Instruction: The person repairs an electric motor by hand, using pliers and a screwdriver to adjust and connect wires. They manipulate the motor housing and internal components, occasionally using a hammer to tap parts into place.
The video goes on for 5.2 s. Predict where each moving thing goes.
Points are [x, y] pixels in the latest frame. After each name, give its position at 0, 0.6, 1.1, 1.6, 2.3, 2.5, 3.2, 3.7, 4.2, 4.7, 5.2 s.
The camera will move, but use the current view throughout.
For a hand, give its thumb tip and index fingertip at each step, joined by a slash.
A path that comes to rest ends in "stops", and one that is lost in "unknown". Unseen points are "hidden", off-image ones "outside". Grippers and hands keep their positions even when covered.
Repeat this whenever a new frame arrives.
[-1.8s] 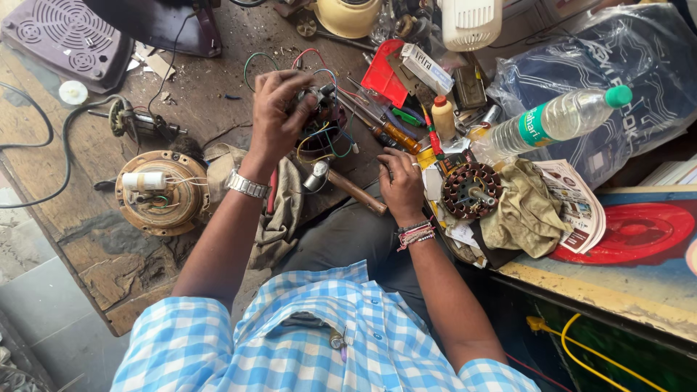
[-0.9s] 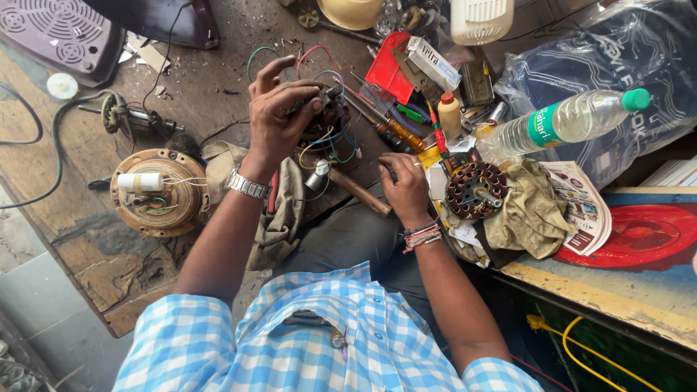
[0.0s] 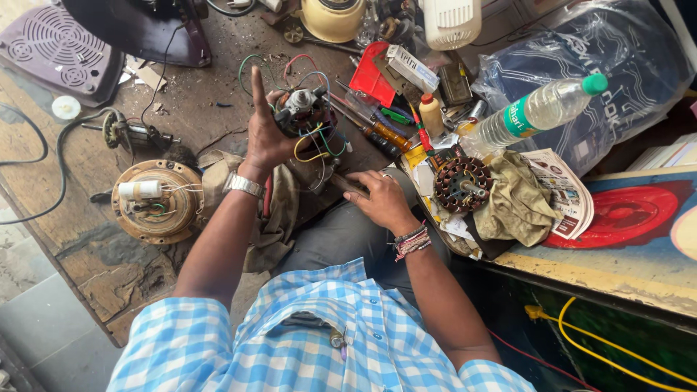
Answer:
electric motor with coloured wires: [302, 113] [314, 119] [313, 123] [318, 125] [299, 113] [310, 126] [317, 124] [317, 124] [317, 124] [315, 125] [311, 124]
black-handled screwdriver: [368, 131] [368, 131] [368, 131] [368, 131] [368, 131] [368, 131] [368, 131] [368, 131] [368, 131] [367, 128] [344, 65]
left hand: [320, 134]/[249, 69] [306, 126]/[279, 92] [319, 137]/[276, 100] [321, 133]/[281, 91] [319, 127]/[251, 79] [326, 146]/[269, 99] [312, 110]/[308, 97] [311, 110]/[306, 104] [308, 114]/[303, 100] [311, 113]/[307, 100] [313, 113]/[310, 100]
right hand: [345, 196]/[350, 177] [328, 155]/[340, 121] [337, 158]/[346, 133] [340, 158]/[348, 131] [371, 161]/[378, 142] [362, 172]/[365, 158] [359, 171]/[362, 159] [359, 172]/[361, 161] [367, 162]/[370, 150] [381, 146]/[386, 123] [377, 68]/[408, 11]

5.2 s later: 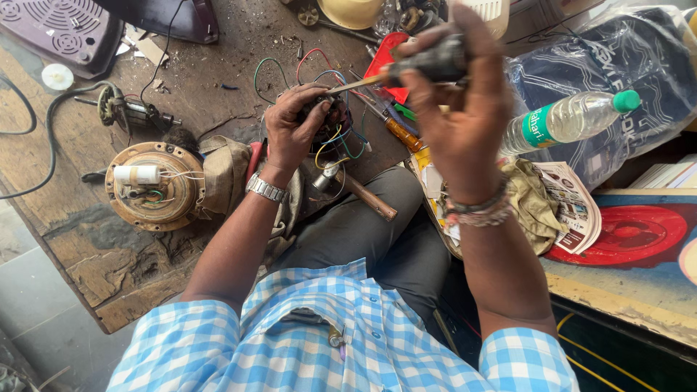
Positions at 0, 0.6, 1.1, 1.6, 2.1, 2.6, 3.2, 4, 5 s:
electric motor with coloured wires: [325, 119] [326, 117] [327, 117] [325, 118] [326, 119] [328, 118] [325, 120] [324, 115] [318, 104]
black-handled screwdriver: [392, 75] [350, 80] [348, 75] [342, 58] [338, 56] [342, 62] [340, 57] [393, 144] [376, 151]
left hand: [326, 106]/[324, 92] [326, 105]/[325, 93] [325, 107]/[325, 95] [326, 107]/[325, 95] [326, 106]/[323, 95] [326, 107]/[325, 94] [325, 107]/[323, 95] [322, 108]/[322, 95] [276, 79]/[298, 72]
right hand: [411, 70]/[457, 13] [362, 86]/[361, 34] [365, 79]/[353, 37] [358, 50]/[339, 2] [326, 68]/outside [337, 73]/outside [307, 58]/outside [397, 158]/[413, 149] [375, 161]/[379, 149]

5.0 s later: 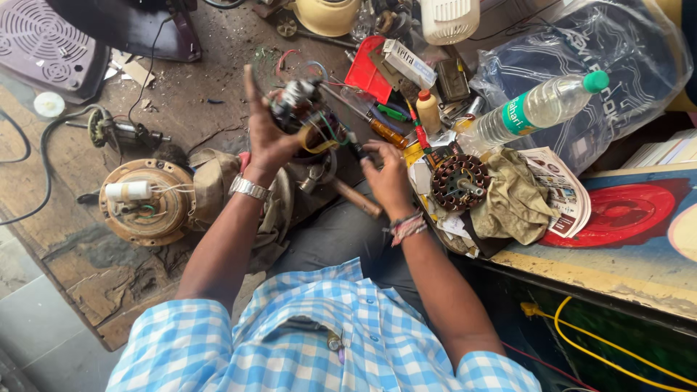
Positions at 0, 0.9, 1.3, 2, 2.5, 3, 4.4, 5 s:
electric motor with coloured wires: [302, 111] [314, 112] [317, 116] [323, 114] [328, 116] [300, 110] [294, 111] [300, 114]
black-handled screwdriver: [360, 151] hidden hidden hidden hidden hidden [377, 137] [386, 184]
left hand: [257, 89]/[281, 82] [311, 129]/[267, 82] [313, 134]/[273, 88] [338, 123]/[296, 85] [342, 124]/[302, 86] [300, 133]/[256, 73] [300, 131]/[253, 79] [318, 130]/[251, 85]
right hand: [363, 162]/[365, 149] [341, 150]/[362, 114] [350, 150]/[363, 121] [368, 147]/[368, 125] [371, 146]/[353, 135] [352, 145]/[364, 116] [382, 153]/[390, 136] [400, 205]/[412, 181]

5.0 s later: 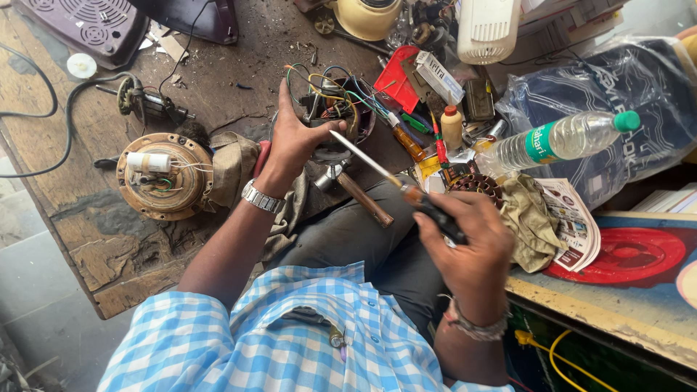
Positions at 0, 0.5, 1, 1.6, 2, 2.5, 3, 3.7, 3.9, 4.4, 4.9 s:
electric motor with coloured wires: [328, 111] [326, 115] [322, 108] [340, 79] [349, 106] [355, 109] stops
black-handled screwdriver: [408, 192] [423, 215] [426, 183] [409, 180] [393, 150] [391, 143] [447, 126] [419, 53] [419, 51] [413, 58] [404, 55]
left hand: [343, 129]/[284, 76] [322, 138]/[292, 72] [325, 127]/[281, 57] [357, 100]/[287, 42] [366, 126]/[312, 62] [329, 101]/[316, 72] [361, 94]/[358, 80] [364, 92]/[363, 77] stops
right hand: [419, 215]/[435, 193] [434, 238]/[449, 215] [430, 198]/[440, 185] [411, 193]/[418, 184] [391, 178]/[396, 160] [382, 174]/[390, 154] [496, 104]/[512, 89] [406, 38]/outside [398, 34]/outside [394, 34]/outside [381, 26]/outside

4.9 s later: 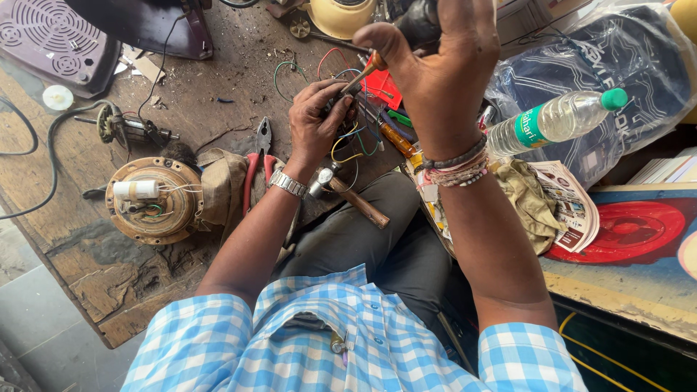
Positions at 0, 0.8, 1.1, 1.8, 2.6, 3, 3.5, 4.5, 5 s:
black-handled screwdriver: [378, 60] [336, 102] [305, 132] [371, 56] [417, 63] [422, 146] [387, 146] stops
red-handled pliers: [261, 160] [261, 160] [261, 160] [261, 160] [261, 160] [261, 160] [267, 158] [408, 119] [380, 105]
left hand: [348, 100]/[345, 85] [344, 108]/[340, 89] [330, 113]/[337, 97] [347, 99]/[345, 87] [346, 99]/[345, 85] [340, 112]/[333, 82] [278, 161]/[249, 119] [340, 118]/[312, 73] [347, 111]/[336, 84]
right hand: [350, 34]/outside [285, 106]/[335, 69] [288, 121]/[303, 91] [353, 5]/[358, 10] [432, 40]/[460, 40] [432, 151]/[436, 150] [386, 181]/[384, 169] [408, 150]/[426, 126] [410, 122]/[391, 108]

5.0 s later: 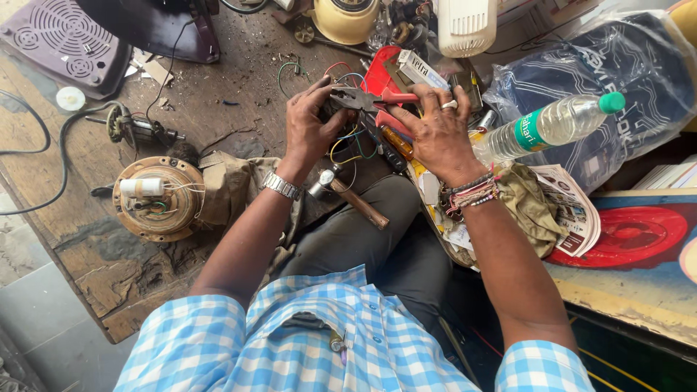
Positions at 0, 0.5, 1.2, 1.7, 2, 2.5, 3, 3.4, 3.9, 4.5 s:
electric motor with coloured wires: [337, 112] [336, 113] [335, 115] [338, 112] [331, 114] [334, 112] [311, 96] [339, 130] [342, 130] [349, 129]
red-handled pliers: [379, 107] [368, 120] [373, 122] [381, 125] [311, 231] [287, 217] [269, 205] stops
left hand: [349, 114]/[338, 87] [344, 114]/[333, 86] [341, 115]/[334, 86] [340, 109]/[330, 77] [262, 122]/[256, 105] [355, 133]/[284, 67] [317, 104]/[258, 64] [348, 136]/[290, 90] [353, 139]/[311, 95] [358, 136]/[312, 92]
right hand: [410, 125]/[391, 111] [392, 160]/[382, 130] [395, 145]/[378, 124] [391, 166]/[384, 125] [326, 268]/[318, 240] [302, 216]/[298, 205] [337, 179]/[345, 158] [351, 169]/[370, 140] [369, 167]/[368, 139] [374, 165]/[377, 142]

